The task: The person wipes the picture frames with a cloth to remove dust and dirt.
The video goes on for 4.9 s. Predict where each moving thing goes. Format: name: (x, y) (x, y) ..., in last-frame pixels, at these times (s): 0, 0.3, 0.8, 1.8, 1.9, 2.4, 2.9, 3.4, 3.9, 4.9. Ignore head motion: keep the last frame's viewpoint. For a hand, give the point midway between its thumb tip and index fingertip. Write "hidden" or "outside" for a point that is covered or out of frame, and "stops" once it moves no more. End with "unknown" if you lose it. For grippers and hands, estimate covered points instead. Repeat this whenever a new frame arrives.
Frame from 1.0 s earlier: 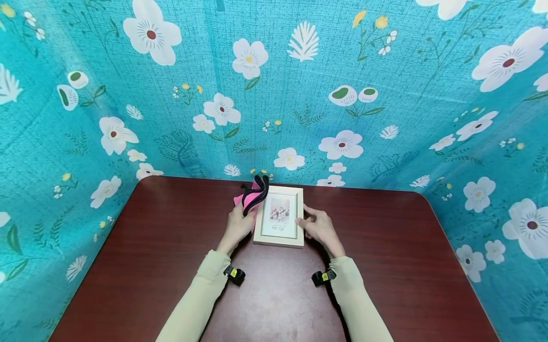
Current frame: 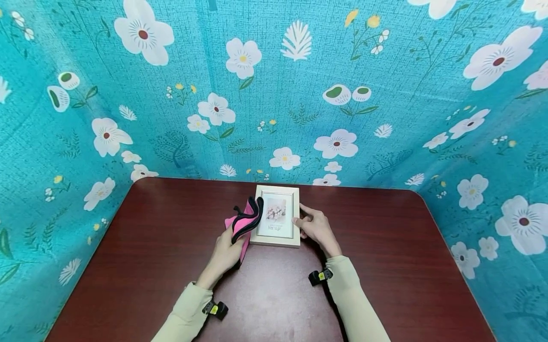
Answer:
pink cloth with black trim: (245, 222) (243, 229) (224, 201) (249, 192) (248, 194) (246, 205) (245, 218) (244, 227) (241, 236) (228, 203)
left hand: (250, 228) (248, 233) (228, 204) (255, 197) (254, 198) (251, 210) (249, 222) (247, 232) (240, 246) (229, 203)

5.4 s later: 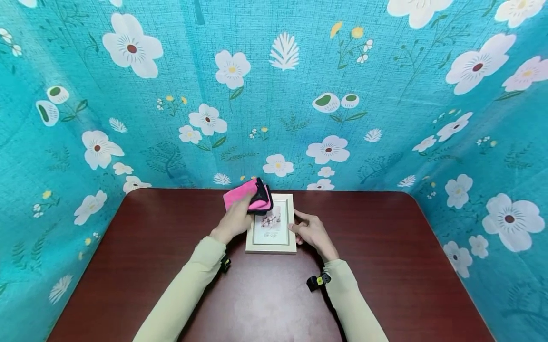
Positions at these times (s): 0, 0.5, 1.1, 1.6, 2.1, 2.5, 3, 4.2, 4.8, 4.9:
pink cloth with black trim: (248, 198) (248, 201) (248, 209) (246, 219) (246, 228) (245, 236) (245, 249) (236, 216) (249, 201) (250, 203)
left hand: (255, 197) (257, 209) (256, 216) (254, 227) (253, 236) (250, 244) (248, 258) (236, 220) (257, 206) (258, 210)

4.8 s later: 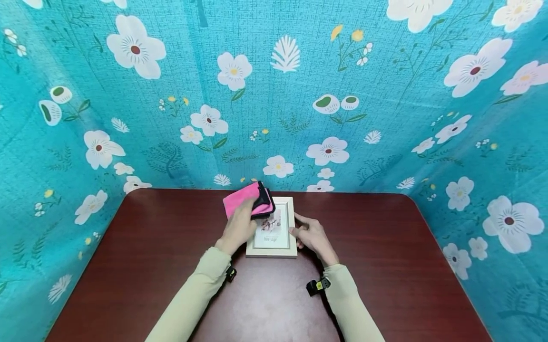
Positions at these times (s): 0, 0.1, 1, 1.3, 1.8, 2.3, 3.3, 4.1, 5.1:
pink cloth with black trim: (249, 201) (250, 203) (248, 214) (248, 219) (247, 234) (246, 246) (251, 219) (268, 216) (261, 219)
left hand: (257, 207) (259, 211) (257, 222) (257, 227) (254, 243) (252, 254) (253, 221) (285, 227) (278, 223)

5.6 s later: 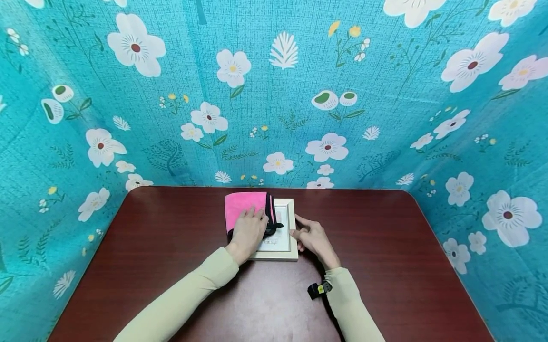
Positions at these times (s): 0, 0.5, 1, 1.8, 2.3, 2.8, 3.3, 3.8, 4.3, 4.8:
pink cloth with black trim: (250, 215) (242, 211) (249, 198) (263, 210) (261, 210) (252, 213) (242, 213) (239, 214) (238, 212) (266, 225)
left hand: (267, 220) (257, 217) (260, 201) (284, 224) (283, 222) (275, 222) (267, 224) (261, 225) (257, 213) (285, 238)

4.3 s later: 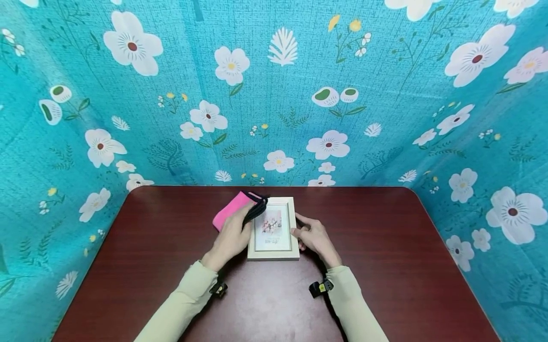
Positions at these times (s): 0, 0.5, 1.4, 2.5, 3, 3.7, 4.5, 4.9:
pink cloth with black trim: (239, 211) (267, 224) (264, 226) (251, 226) (246, 224) (244, 223) (267, 227) (266, 229)
left hand: (258, 212) (286, 236) (282, 244) (268, 240) (263, 241) (258, 235) (287, 243) (287, 244)

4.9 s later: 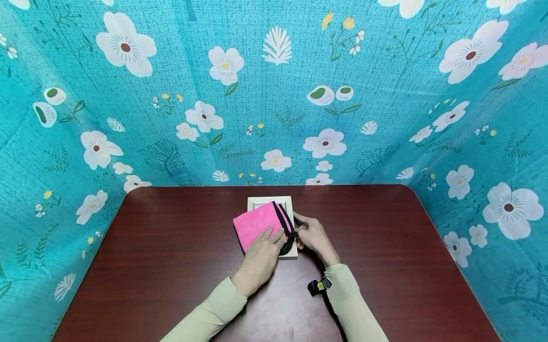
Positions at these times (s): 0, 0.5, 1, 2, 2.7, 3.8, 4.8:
pink cloth with black trim: (264, 228) (262, 228) (257, 228) (248, 221) (260, 212) (241, 214) (207, 243)
left hand: (285, 243) (282, 242) (276, 242) (263, 233) (279, 228) (263, 229) (199, 231)

